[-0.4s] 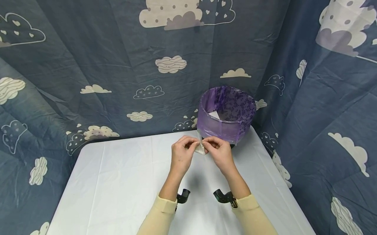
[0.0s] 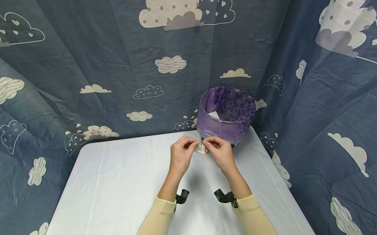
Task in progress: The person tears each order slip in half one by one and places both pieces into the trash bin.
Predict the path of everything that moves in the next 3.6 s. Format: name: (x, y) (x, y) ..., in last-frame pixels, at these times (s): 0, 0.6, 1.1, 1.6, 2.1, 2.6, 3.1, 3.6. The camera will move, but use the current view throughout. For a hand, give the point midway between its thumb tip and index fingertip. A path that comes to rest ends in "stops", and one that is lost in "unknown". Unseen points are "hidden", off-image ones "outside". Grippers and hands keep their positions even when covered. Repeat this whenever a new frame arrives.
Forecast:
small white paper order slip: (201, 149) (201, 149) (202, 148) (202, 146) (211, 145) (215, 145) (221, 134) (228, 117)
white paper slip half: hidden hidden hidden hidden (194, 144) (193, 140) (204, 129) (215, 114)
left hand: (204, 141) (202, 141) (201, 141) (198, 140) (196, 140) (198, 135) (209, 125) (220, 108)
right hand: (209, 142) (210, 141) (213, 140) (217, 139) (220, 140) (224, 136) (231, 126) (238, 110)

